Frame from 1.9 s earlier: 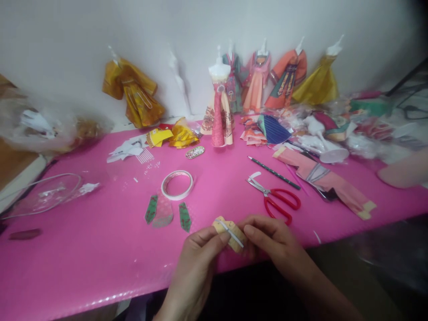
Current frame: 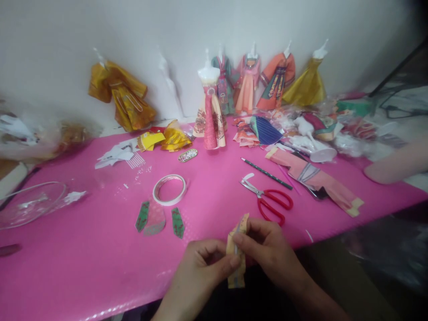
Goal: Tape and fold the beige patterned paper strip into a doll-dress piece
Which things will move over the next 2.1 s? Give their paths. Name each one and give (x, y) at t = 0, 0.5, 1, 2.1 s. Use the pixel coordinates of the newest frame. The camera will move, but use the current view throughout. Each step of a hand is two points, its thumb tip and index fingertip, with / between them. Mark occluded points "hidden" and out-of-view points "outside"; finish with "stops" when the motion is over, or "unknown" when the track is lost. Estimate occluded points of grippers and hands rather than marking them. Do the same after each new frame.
beige patterned paper strip: (237, 251) (240, 239) (231, 226) (230, 218)
left hand: (245, 256)/(241, 274) (243, 258)/(236, 270) (213, 230)/(212, 222) (245, 256)/(233, 225)
right hand: (230, 235)/(236, 245) (238, 222)/(240, 230) (250, 209)/(250, 203) (247, 226)/(234, 222)

